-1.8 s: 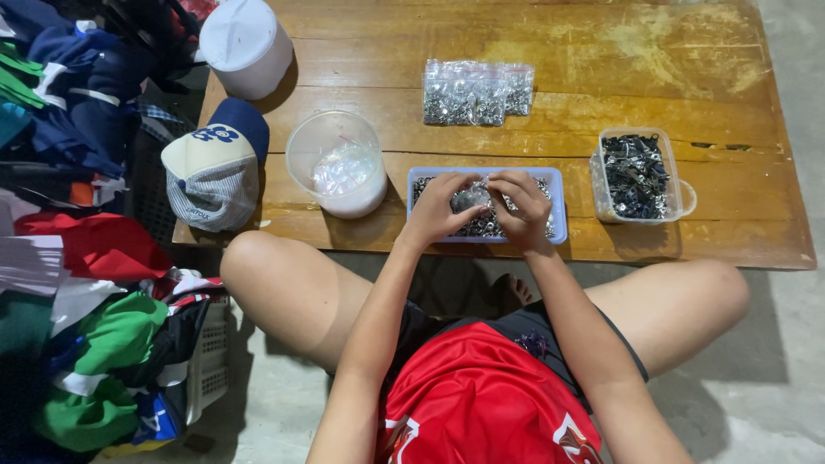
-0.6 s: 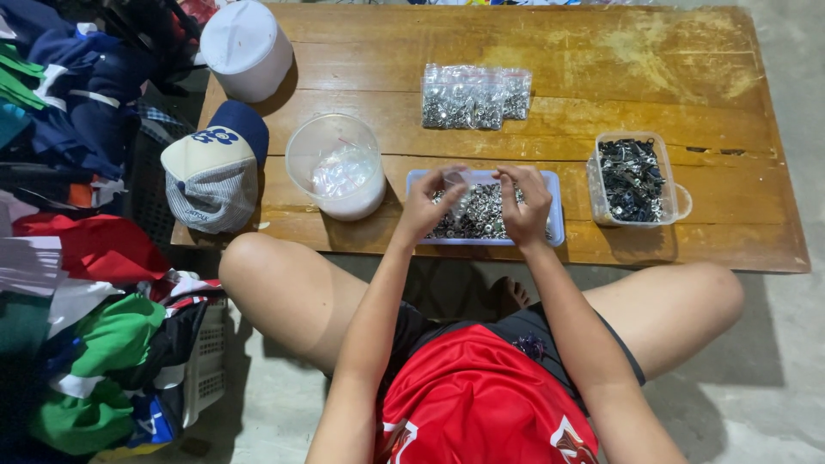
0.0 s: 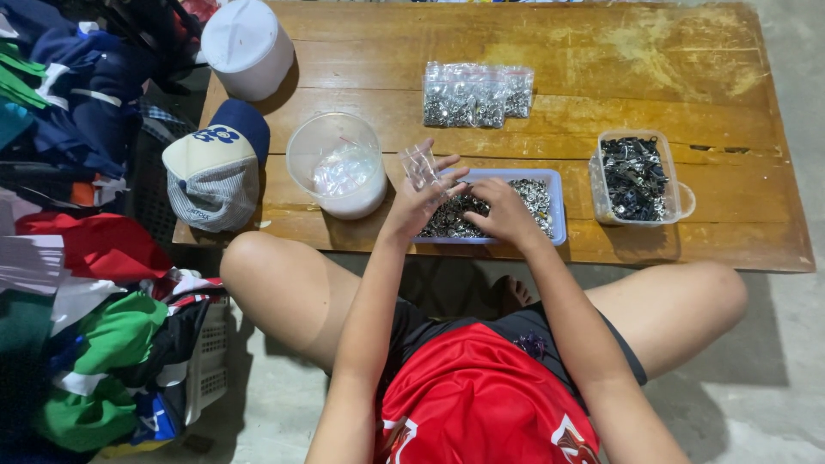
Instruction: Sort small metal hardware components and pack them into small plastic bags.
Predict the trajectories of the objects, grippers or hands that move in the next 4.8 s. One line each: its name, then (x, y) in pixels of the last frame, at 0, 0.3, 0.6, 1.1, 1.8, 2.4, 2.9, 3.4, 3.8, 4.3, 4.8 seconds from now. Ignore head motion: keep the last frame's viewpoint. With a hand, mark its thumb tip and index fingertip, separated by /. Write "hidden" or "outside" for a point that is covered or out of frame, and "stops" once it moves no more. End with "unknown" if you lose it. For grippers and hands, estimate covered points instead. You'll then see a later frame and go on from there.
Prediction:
small clear zip bag of metal parts: (420, 169) (424, 173) (424, 172) (432, 178) (450, 181) (472, 199) (471, 200) (469, 192) (451, 195) (471, 189) (468, 189)
left hand: (447, 184)/(430, 140) (456, 197)/(438, 143) (452, 187)/(444, 146) (412, 162)/(443, 148) (465, 182)/(465, 162) (482, 208)/(479, 183) (483, 209)/(483, 182) (479, 203)/(476, 183) (473, 193)/(443, 203) (485, 195)/(471, 184) (479, 193)/(470, 186)
right hand: (464, 215)/(466, 196) (473, 209)/(466, 199) (474, 200)/(468, 197) (474, 195)/(469, 193) (492, 177)/(494, 175) (484, 187)/(485, 184) (483, 187)/(480, 187) (484, 190)/(483, 177) (462, 218)/(466, 191) (466, 202)/(469, 199) (465, 211)/(469, 207)

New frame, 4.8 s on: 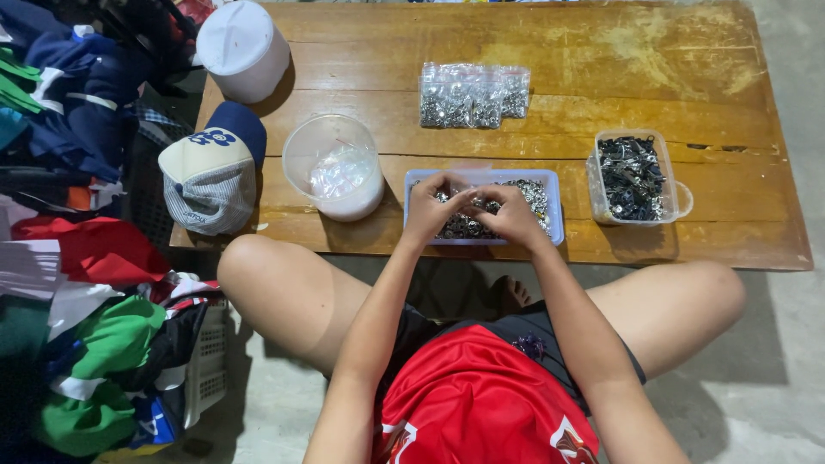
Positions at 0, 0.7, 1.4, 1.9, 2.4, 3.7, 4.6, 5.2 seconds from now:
small clear zip bag of metal parts: (467, 189) (467, 208) (437, 185) (437, 179) (444, 182) (452, 187) (467, 198) (475, 199)
left hand: (478, 193)/(468, 186) (452, 213)/(473, 181) (428, 182)/(447, 165) (429, 177)/(447, 158) (460, 185)/(456, 157) (472, 192)/(461, 165) (485, 206)/(476, 176) (488, 210)/(481, 178)
right hand: (463, 211)/(467, 207) (468, 230)/(471, 228) (465, 214)/(457, 195) (464, 208)/(464, 188) (472, 209)/(464, 201) (477, 192)/(470, 186) (532, 152)/(524, 152) (515, 156)/(485, 156)

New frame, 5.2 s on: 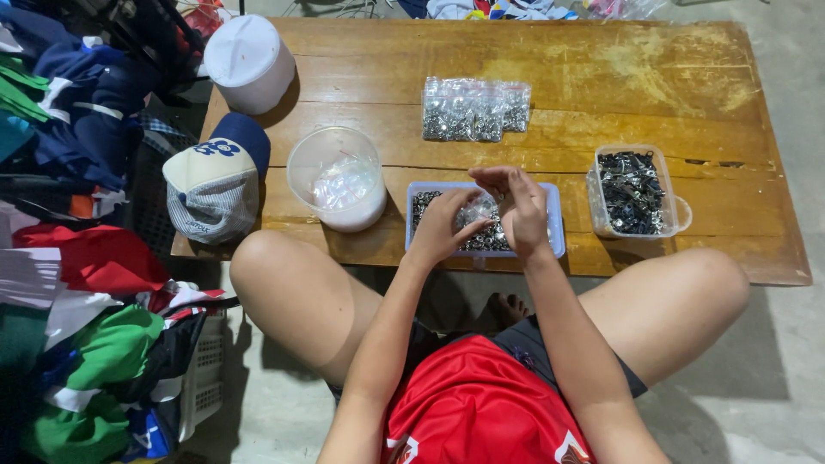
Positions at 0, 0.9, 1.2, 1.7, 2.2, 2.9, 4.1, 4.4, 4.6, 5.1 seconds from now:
small clear zip bag of metal parts: (477, 211) (458, 215) (468, 198) (434, 191) (444, 198) (452, 194) (482, 215) (483, 215) (483, 215) (475, 217)
handful of small silver metal parts: hidden hidden hidden hidden (480, 215) (511, 206) (508, 198) (504, 199) (503, 201) hidden
left hand: (490, 223)/(483, 191) (478, 202)/(452, 202) (485, 210)/(477, 192) (454, 195)/(447, 197) (425, 187)/(456, 172) (465, 203)/(460, 180) (493, 229)/(488, 199) (494, 230)/(490, 199) (493, 229)/(490, 199) (493, 227)/(480, 206)
right hand: (517, 170)/(487, 170) (474, 243)/(459, 209) (473, 219)/(475, 191) (482, 210)/(490, 194) (478, 220)/(470, 212) (514, 196)/(516, 186) (535, 179)/(506, 178) (537, 180)/(501, 180) (536, 181)/(499, 181) (546, 184)/(499, 171)

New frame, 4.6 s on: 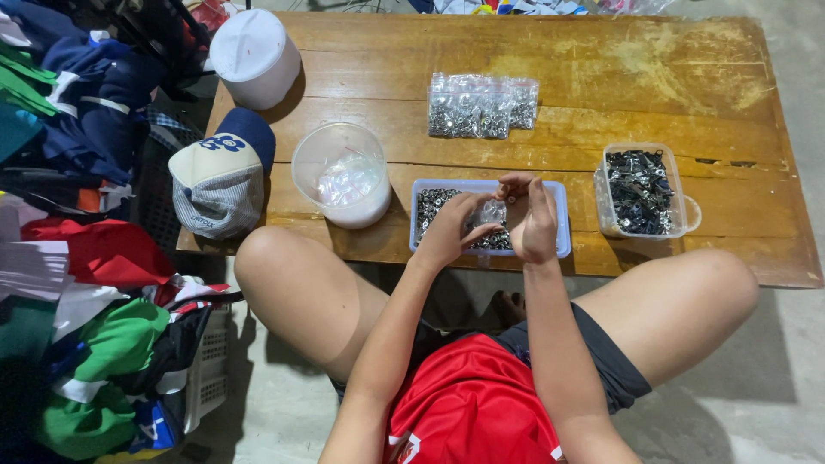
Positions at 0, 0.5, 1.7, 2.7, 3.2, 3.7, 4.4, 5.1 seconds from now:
small clear zip bag of metal parts: (489, 213) (480, 214) (475, 187) (479, 183) (541, 114) (516, 113) stops
left hand: (498, 227)/(496, 197) (499, 225)/(485, 203) (480, 202)/(476, 197) (482, 202)/(478, 192) (477, 195)/(474, 181) stops
right hand: (543, 179)/(505, 178) (553, 182)/(506, 169) (481, 208)/(482, 195) (479, 209)/(486, 196) (537, 136)/(545, 135) (525, 131)/(531, 124) (518, 135)/(534, 127) (509, 138)/(524, 114)

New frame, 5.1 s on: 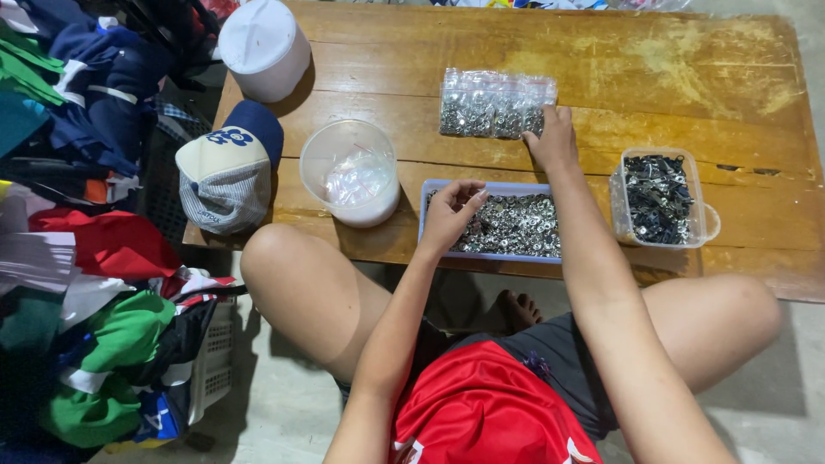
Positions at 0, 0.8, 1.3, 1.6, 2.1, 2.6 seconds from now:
empty small clear zip bag: hidden hidden hidden (361, 123) (495, 148) (525, 180)
left hand: (487, 195)/(485, 185) (376, 172)/(365, 144) (343, 169)/(336, 150) (366, 120)/(356, 117) (498, 147)/(496, 153) (518, 201)/(516, 196)
right hand: (524, 135)/(541, 110) (560, 118)/(567, 92) (548, 154)/(547, 128) (540, 161)/(539, 136) (522, 180)/(516, 179) (528, 184)/(531, 201)

